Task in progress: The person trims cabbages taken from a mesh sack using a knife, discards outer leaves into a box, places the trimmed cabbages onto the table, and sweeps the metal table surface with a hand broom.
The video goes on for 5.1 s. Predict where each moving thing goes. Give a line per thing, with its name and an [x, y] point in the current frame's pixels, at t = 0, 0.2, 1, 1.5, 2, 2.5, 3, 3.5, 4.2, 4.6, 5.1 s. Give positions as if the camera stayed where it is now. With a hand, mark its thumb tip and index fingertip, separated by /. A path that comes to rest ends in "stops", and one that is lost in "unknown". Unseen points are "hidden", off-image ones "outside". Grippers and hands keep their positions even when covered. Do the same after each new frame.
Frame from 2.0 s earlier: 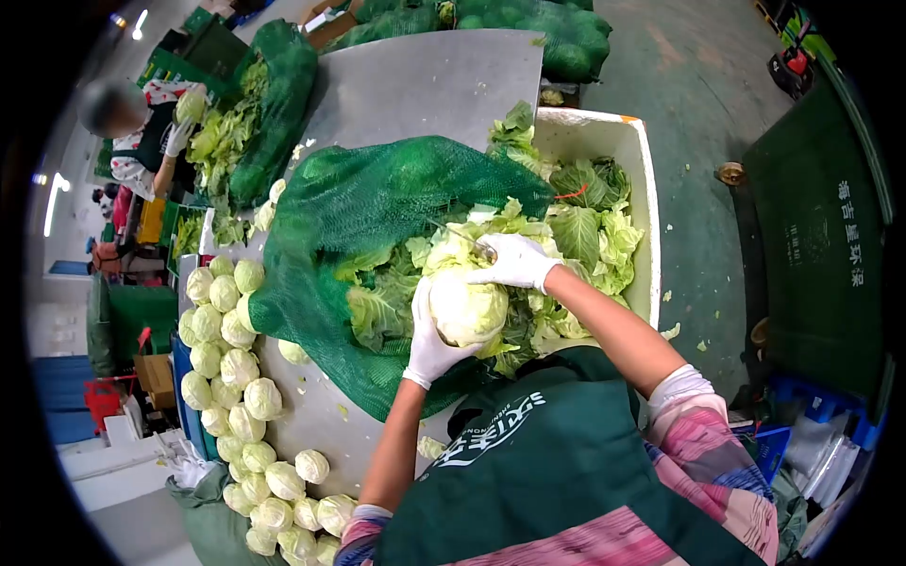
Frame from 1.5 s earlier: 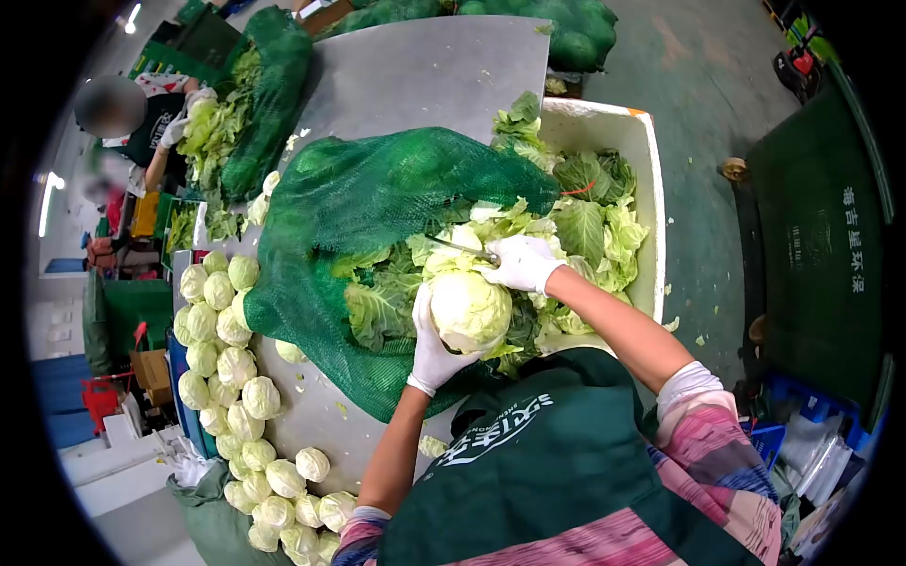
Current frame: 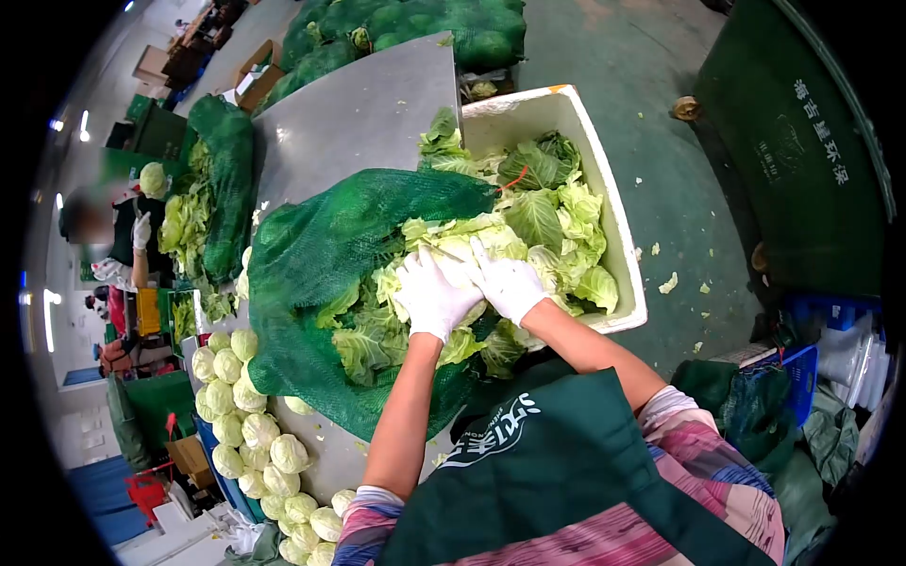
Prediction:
large pale green cabbage: [444, 280] [448, 276] [415, 298] [432, 290] [459, 286] [422, 311] [424, 300] [423, 342] [420, 369] [390, 369] [373, 373]
curved knife with wooden handle: hidden hidden [460, 271] [456, 268] [478, 252] [497, 239] [483, 251] [467, 264] [441, 271] [410, 287] [354, 318]
heap of loose cabbage leaves: [474, 255] [474, 255] [474, 255] [474, 255] [474, 255] [474, 255] [474, 255] [474, 255] [459, 289] [473, 287] [467, 283]
left hand: [480, 282]/[422, 248] [482, 277]/[421, 243] [435, 311]/[380, 287] [467, 318]/[405, 258] [487, 307]/[426, 256] [444, 347]/[381, 297] [444, 304]/[385, 274] [432, 357]/[391, 330] [441, 396]/[385, 357] [385, 388]/[374, 368] [358, 409]/[352, 367]
right hand: [467, 273]/[478, 239] [470, 259]/[476, 239] [441, 292]/[465, 253] [455, 291]/[468, 253] [476, 256]/[486, 241] [485, 249]/[499, 232] [460, 309]/[484, 236] [474, 291]/[498, 223] [449, 293]/[455, 279] [490, 288]/[486, 262] [387, 325]/[366, 319]

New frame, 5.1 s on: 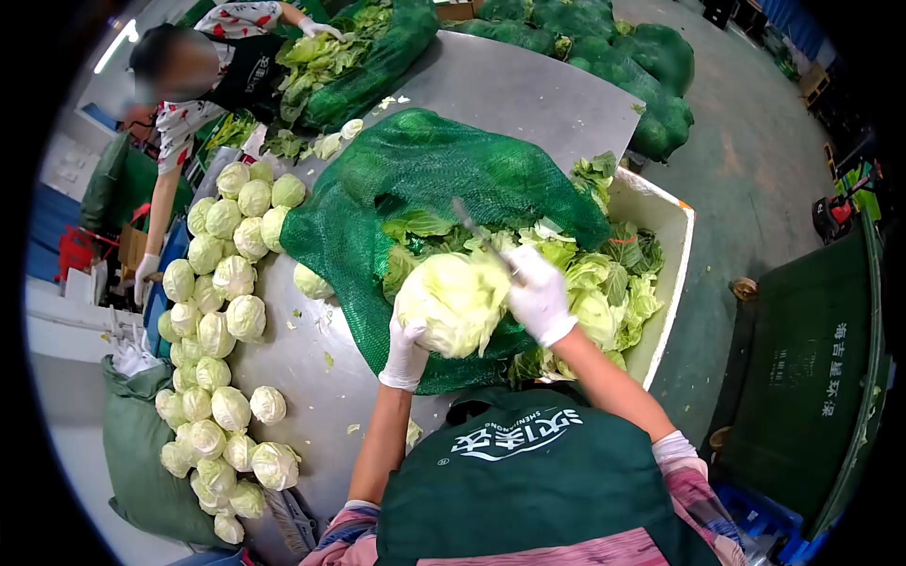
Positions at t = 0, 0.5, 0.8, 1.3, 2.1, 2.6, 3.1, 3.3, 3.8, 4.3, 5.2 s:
large pale green cabbage: [450, 303] [450, 303] [451, 302] [465, 311] [450, 299] [462, 321] [471, 307] [471, 302] [450, 284] [419, 333] [207, 448]
curved knife with wooden handle: [488, 245] [538, 268] [545, 260] [601, 252] [591, 266] [555, 327] [533, 282] [520, 299] [566, 310] [524, 270] [514, 291]
left hand: [420, 324]/[424, 284] [445, 331]/[410, 270] [445, 331]/[408, 270] [462, 340]/[433, 273] [400, 309]/[448, 281] [431, 321]/[470, 304] [437, 312]/[487, 298] [429, 306]/[480, 287] [407, 293]/[464, 276] [464, 344]/[436, 300] [192, 481]/[194, 456]
right hand: [512, 272]/[500, 254] [522, 302]/[527, 301] [534, 290]/[538, 277] [578, 303]/[585, 308] [570, 282]/[579, 259] [555, 369]/[543, 358] [527, 321]/[527, 316] [513, 343]/[516, 304] [556, 333]/[555, 309] [514, 305]/[512, 282] [508, 300]/[511, 308]

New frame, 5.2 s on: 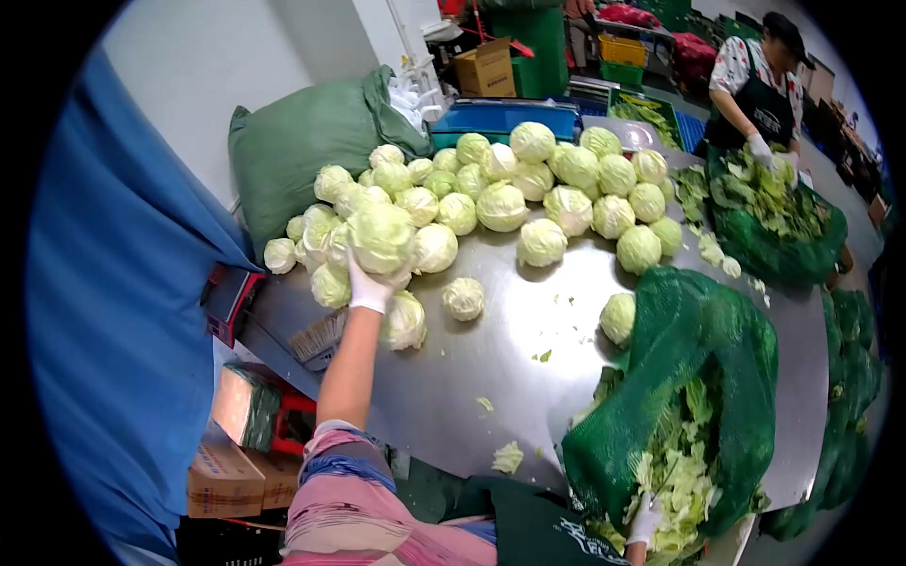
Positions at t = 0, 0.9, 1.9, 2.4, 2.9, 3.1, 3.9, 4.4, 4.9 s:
large pale green cabbage: [382, 238] [366, 205] [366, 205] [366, 205] [366, 205] [366, 205] hidden hidden hidden
curved knife with wooden handle: [657, 492] hidden hidden hidden hidden hidden hidden [718, 513] [707, 505]
small leafy green cabbage: hidden hidden hidden hidden hidden hidden [759, 425] [693, 502] [663, 497]
green mesh sack: [687, 375] [687, 375] [687, 375] [687, 375] [687, 375] [691, 373] [727, 367] [728, 399] [728, 399]
heap of loose cabbage leaves: [679, 495] [679, 495] [679, 495] [678, 506] [654, 533] [644, 556] stops
left hand: [345, 241]/[374, 231] [511, 266]/[505, 249] [672, 460]/[680, 436] [672, 477]/[681, 452] [680, 438]/[686, 422] [686, 392]/[679, 373] [761, 445]/[757, 407] [724, 472]/[700, 485] [630, 520]/[625, 512]
right hand: [649, 492]/[641, 496] [659, 490]/[659, 496] [684, 545]/[682, 549] [692, 523]/[691, 522] [687, 482]/[698, 475] [707, 436]/[715, 427] [775, 440]/[774, 441] [704, 516]/[723, 496] [679, 500]/[693, 499]

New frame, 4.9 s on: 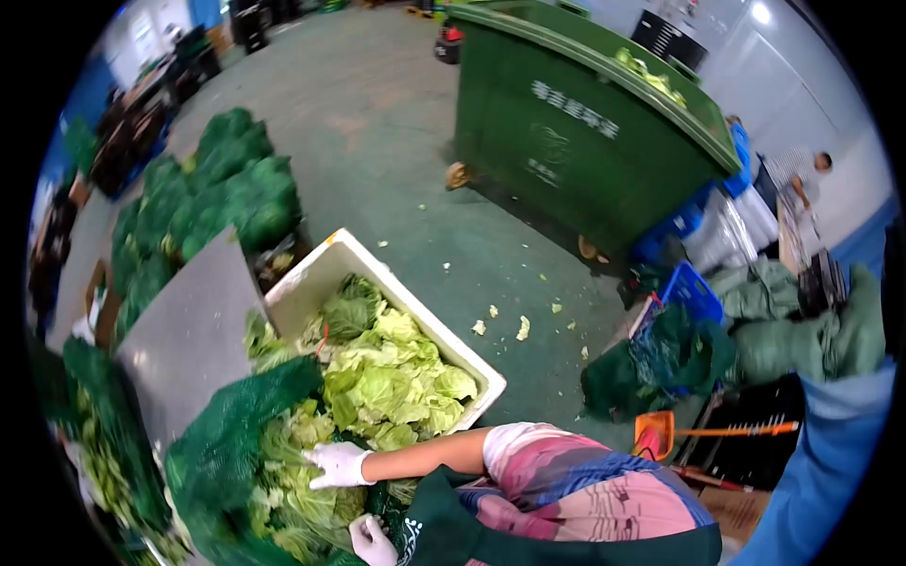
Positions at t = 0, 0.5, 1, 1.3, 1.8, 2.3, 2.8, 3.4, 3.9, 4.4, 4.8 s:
curved knife with wooden handle: [291, 466] [299, 487] [305, 376] [320, 464] [331, 452] [340, 444] [323, 466] [319, 474] [321, 434] [328, 473] [356, 419]
small leafy green cabbage: [328, 507] [315, 492] [325, 487] [322, 482] [327, 473] [332, 481] [320, 491] [324, 494] [342, 505] [324, 499] [325, 510]
green mesh sack: [226, 460] [226, 460] [240, 487] [238, 497] stops
left hand: [369, 517]/[370, 518] [335, 516]/[294, 505] [339, 488]/[294, 503] [348, 481]/[298, 490] [358, 477]/[300, 483] [357, 481]/[298, 485] [345, 494]/[293, 499] [349, 500]/[301, 502] [373, 519]/[325, 521] [351, 501]/[316, 515] [343, 519]/[311, 523]
right hand: [316, 488]/[305, 451] [343, 503]/[301, 474] [323, 395]/[317, 370] [333, 468]/[327, 459] [349, 455]/[356, 442] [354, 443]/[359, 433] [340, 469]/[311, 455] [325, 480]/[305, 453] [326, 439]/[322, 427] [333, 487]/[329, 455] [362, 437]/[357, 417]

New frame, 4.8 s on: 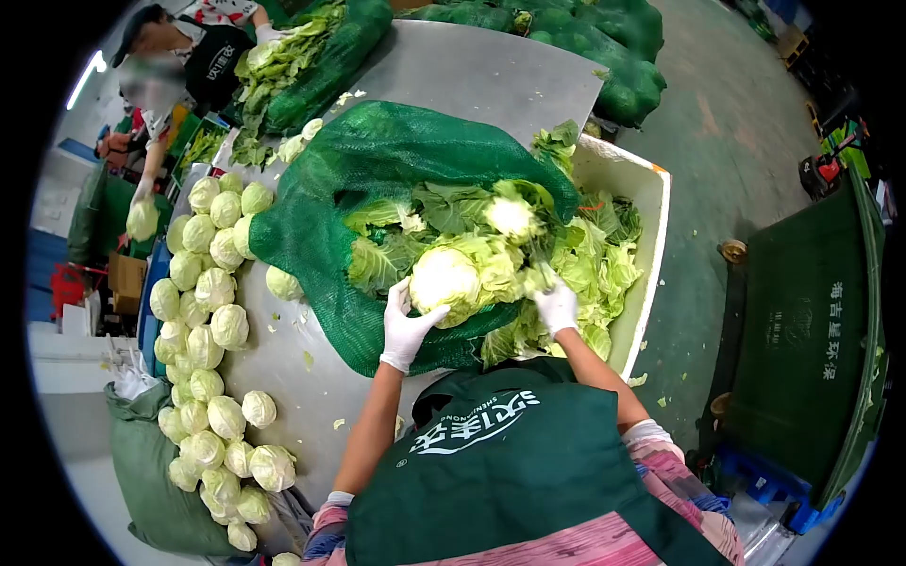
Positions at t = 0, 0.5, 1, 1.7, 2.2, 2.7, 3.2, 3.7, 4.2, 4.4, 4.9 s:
curved knife with wooden handle: [542, 272] [473, 257] [478, 229] [500, 241] [482, 239] [463, 259] [495, 246] [506, 234] [479, 270] [484, 269] [542, 231]
small leafy green cabbage: [444, 284] [453, 275] [464, 274] [450, 286] [459, 269] [464, 280] [452, 283] [449, 282] [476, 285] [475, 289] [483, 299]
left hand: [447, 307]/[414, 276] [456, 292]/[425, 255] [483, 296]/[433, 259] [442, 304]/[415, 266] [426, 264]/[403, 248] [487, 280]/[443, 250] [471, 299]/[420, 281] [458, 305]/[427, 273] [499, 310]/[460, 258] [502, 308]/[455, 256] [483, 335]/[448, 273]
right hand: [530, 286]/[542, 272] [474, 272]/[486, 238] [472, 241]/[479, 224] [497, 265]/[507, 257] [479, 251]/[487, 245] [471, 271]/[484, 239] [475, 256]/[491, 237] [500, 250]/[516, 242] [492, 285]/[501, 247] [491, 280]/[498, 244] [525, 239]/[550, 215]

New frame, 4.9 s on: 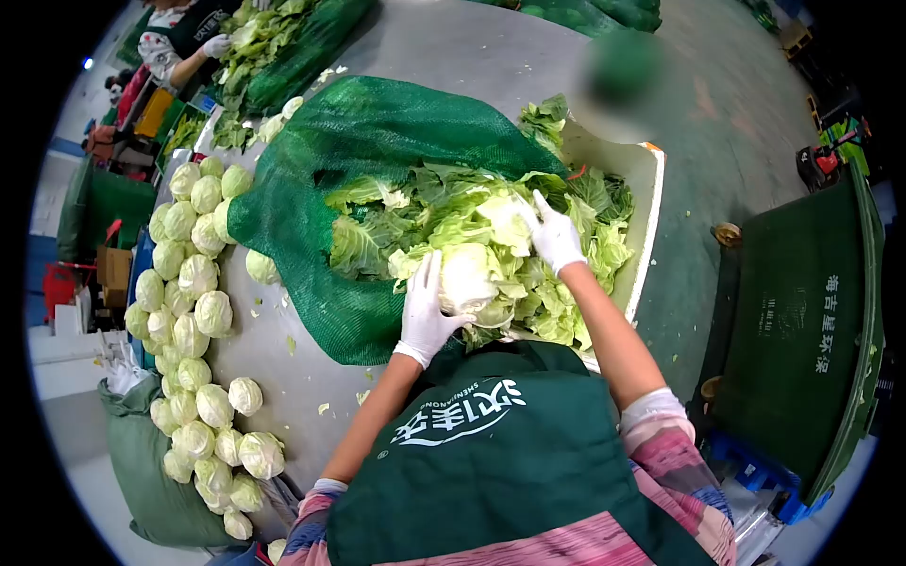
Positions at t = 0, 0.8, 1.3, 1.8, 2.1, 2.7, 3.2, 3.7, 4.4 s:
curved knife with wooden handle: [529, 208] [469, 236] [495, 252] [470, 257] [464, 263] [515, 200] [455, 273] [478, 243] [481, 229]
small leafy green cabbage: [466, 279] [449, 284] [450, 291] [455, 277] [465, 268] [456, 278] [455, 269] [448, 272] [442, 263]
left hand: [466, 316]/[430, 252] [472, 304]/[415, 274] [466, 324]/[417, 271] [476, 304]/[423, 256] [488, 278]/[443, 245] [471, 306]/[422, 260] [474, 292]/[426, 255] [465, 292]/[420, 253] [464, 281]/[411, 239]
right hand: [511, 216]/[539, 191] [458, 271]/[498, 212] [474, 258]/[484, 250] [476, 276]/[492, 238] [479, 279]/[484, 235] [515, 205]/[524, 208] [462, 287]/[492, 242] [470, 264]/[492, 247] [469, 243]/[486, 251]

